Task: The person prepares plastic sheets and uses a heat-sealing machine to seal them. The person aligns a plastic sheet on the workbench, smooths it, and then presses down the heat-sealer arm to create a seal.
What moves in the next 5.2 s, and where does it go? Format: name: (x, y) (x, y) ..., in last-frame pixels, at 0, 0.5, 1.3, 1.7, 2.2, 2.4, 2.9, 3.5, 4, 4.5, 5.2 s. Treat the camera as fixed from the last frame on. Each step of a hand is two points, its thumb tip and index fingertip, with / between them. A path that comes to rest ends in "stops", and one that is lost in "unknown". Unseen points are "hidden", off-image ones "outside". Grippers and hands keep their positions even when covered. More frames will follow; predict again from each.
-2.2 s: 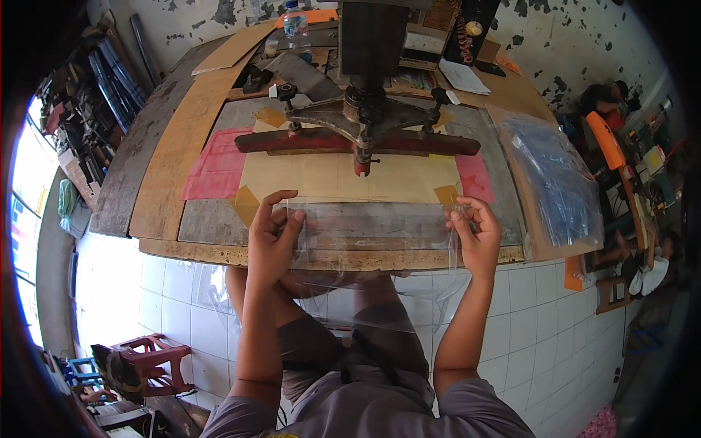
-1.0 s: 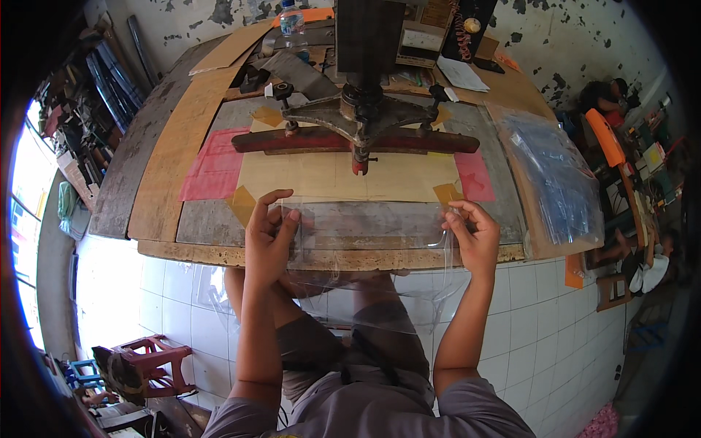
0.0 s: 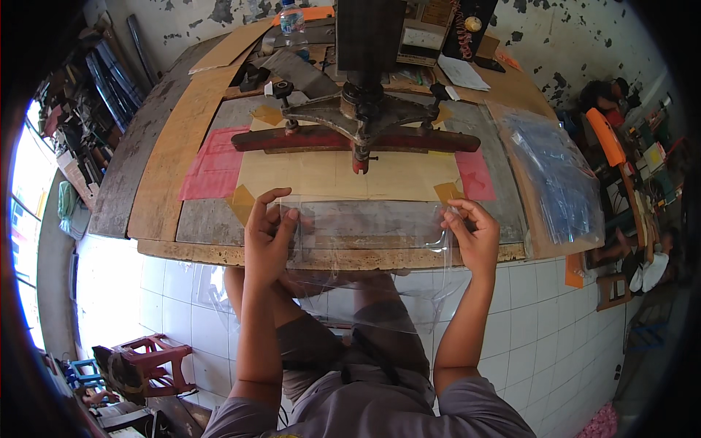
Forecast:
left hand: (294, 212)/(288, 192) (295, 213)/(288, 192) (296, 214)/(290, 192) (297, 213)/(290, 192) (296, 214)/(289, 193) (296, 213)/(289, 192) (298, 214)/(290, 193) (301, 215)/(293, 190) (302, 212)/(305, 195) stops
right hand: (448, 214)/(450, 204) (451, 213)/(448, 206) (451, 212)/(449, 205) (451, 212)/(451, 202) (452, 212)/(450, 205) (452, 212)/(450, 202) (452, 212)/(450, 206) (456, 209)/(453, 202) (446, 213)/(449, 195) (387, 237)/(389, 203) (376, 201)/(381, 198)

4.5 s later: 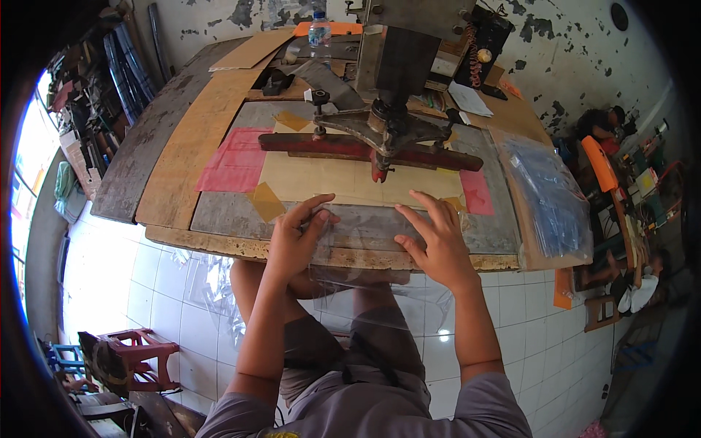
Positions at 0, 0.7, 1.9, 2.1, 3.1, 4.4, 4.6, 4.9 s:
clear plastic bag: (381, 267) (382, 268) (388, 269) (387, 269) (393, 254) (396, 228) (406, 269) (435, 295)
left hand: (326, 213)/(329, 196) (325, 215)/(328, 198) (333, 220)/(337, 203) (330, 220)/(334, 203) (331, 225)/(329, 202) (294, 263)/(271, 237) (305, 262)/(288, 229) (375, 293)/(378, 258)
right hand: (398, 240)/(403, 209) (391, 207)/(395, 205) (392, 211)/(396, 216) (406, 214)/(409, 217) (452, 260)/(470, 231) (475, 321)/(462, 296) (477, 320)/(469, 311) (401, 306)/(398, 285)

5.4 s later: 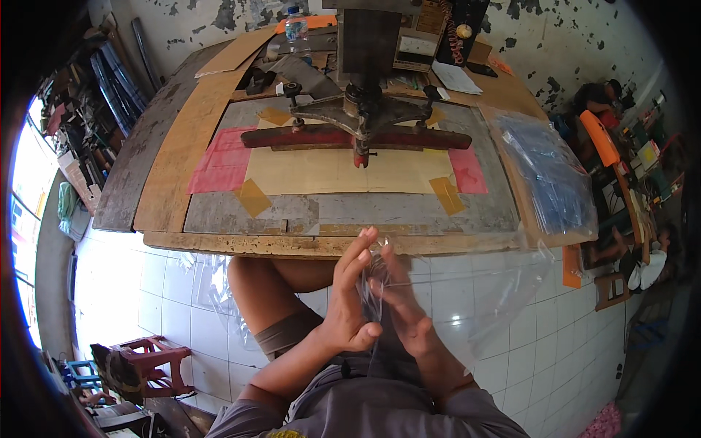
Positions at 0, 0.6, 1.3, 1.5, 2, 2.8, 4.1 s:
clear plastic bag: (444, 301) (440, 298) (434, 310) stops
left hand: (381, 331)/(367, 249) (371, 341)/(341, 235) (381, 300)/(361, 227) (379, 306)/(356, 224) (402, 294)/(362, 217) (383, 311)/(344, 221) (360, 314)/(349, 224)
right hand: (428, 326)/(373, 275) (418, 327)/(359, 269) (421, 305)/(357, 278) (407, 309)/(351, 285) (420, 299)/(365, 286) (383, 327)/(343, 273) (343, 325)/(340, 273)

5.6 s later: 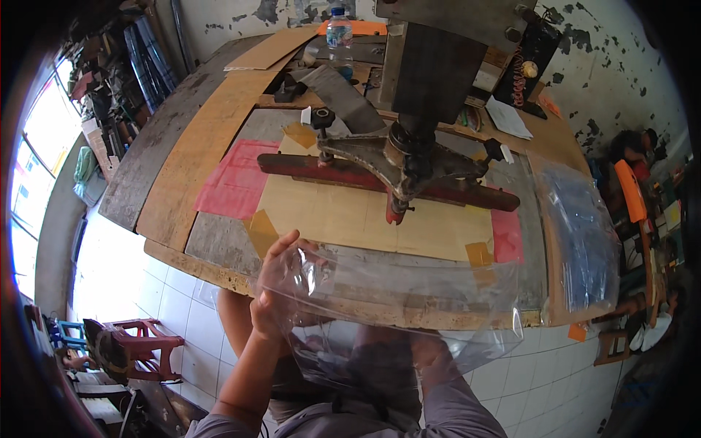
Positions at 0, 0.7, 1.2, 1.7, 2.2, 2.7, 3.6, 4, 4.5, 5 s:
clear plastic bag: (394, 309) (394, 325) (389, 334) (390, 314) (380, 312) (386, 321) (420, 363) (403, 415) (395, 411) (385, 413)
left hand: (267, 296)/(292, 230) (285, 300)/(299, 228) (285, 290)/(298, 225) (275, 264)/(294, 221) (256, 264)/(286, 221) (255, 260)/(292, 221) (322, 358)/(321, 289) outside/(340, 338) outside/(390, 335) outside/(398, 344)
right hand: (398, 288)/(396, 287) (407, 297)/(398, 297) (430, 356)/(430, 355) (408, 390)/(401, 383) (380, 425)/(373, 417) (382, 379)/(377, 365) (411, 363)/(471, 316) (375, 411)/(385, 381) (331, 392)/(328, 379) (331, 383)/(341, 370)

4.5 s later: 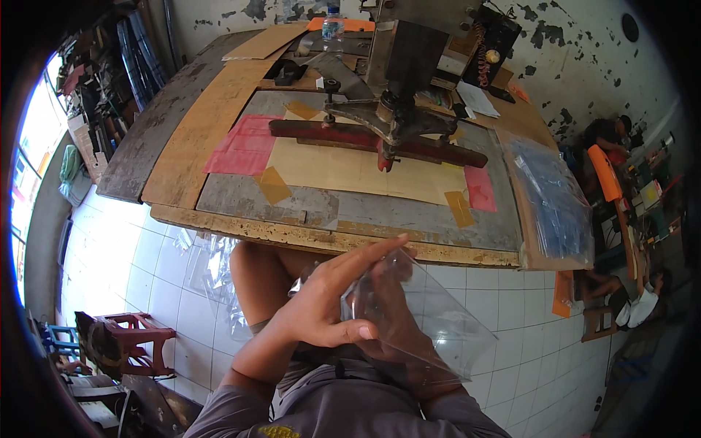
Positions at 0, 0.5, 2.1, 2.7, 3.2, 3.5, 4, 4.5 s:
clear plastic bag: (405, 318) (397, 318) (397, 310) (397, 299) stops
left hand: (374, 347)/(393, 239) (368, 324)/(400, 244) (379, 359)/(409, 232) (403, 317)/(413, 231) (409, 324)/(416, 236) (409, 329)/(424, 243) (404, 330)/(421, 241) (406, 334)/(411, 228)
right hand: (339, 326)/(339, 299) (339, 316)/(352, 281) (339, 338)/(337, 296) (369, 320)/(398, 273) (381, 306)/(391, 252) (380, 303)/(410, 253) (368, 315)/(418, 250) (353, 317)/(367, 261)

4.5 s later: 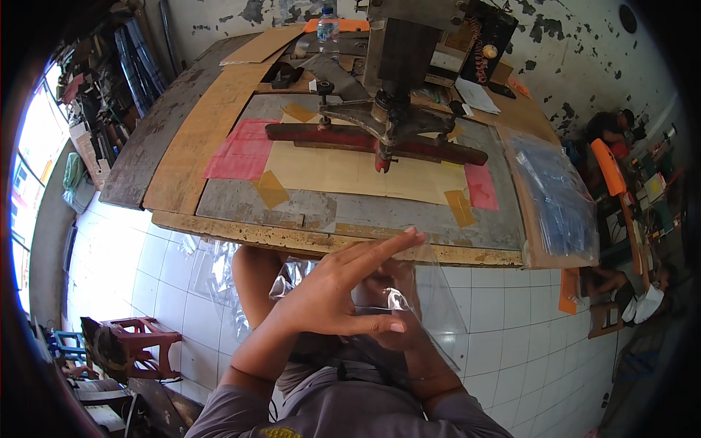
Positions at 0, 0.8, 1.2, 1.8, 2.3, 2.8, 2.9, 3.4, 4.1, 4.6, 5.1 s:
clear plastic bag: (394, 303) (424, 308) (427, 309) (423, 292) (436, 301) (436, 301) (436, 301) (440, 303) (435, 301) stops
left hand: (403, 338)/(407, 231) (341, 303)/(335, 230) (334, 307)/(333, 237) (337, 317)/(332, 243) (360, 313)/(346, 227) (383, 308)/(341, 212) (385, 309)/(344, 212) (343, 289)/(346, 213) (348, 260)/(367, 252) (357, 272)/(365, 237) (390, 307)/(379, 225)
right hand: (352, 320)/(365, 263) (478, 327)/(524, 260) (493, 335)/(501, 268) (453, 301)/(467, 244) (354, 309)/(337, 285) (363, 306)/(348, 277) (360, 307)/(343, 279) (366, 314)/(351, 294) (427, 319)/(418, 307) (415, 311)/(389, 279) (392, 307)/(367, 283)

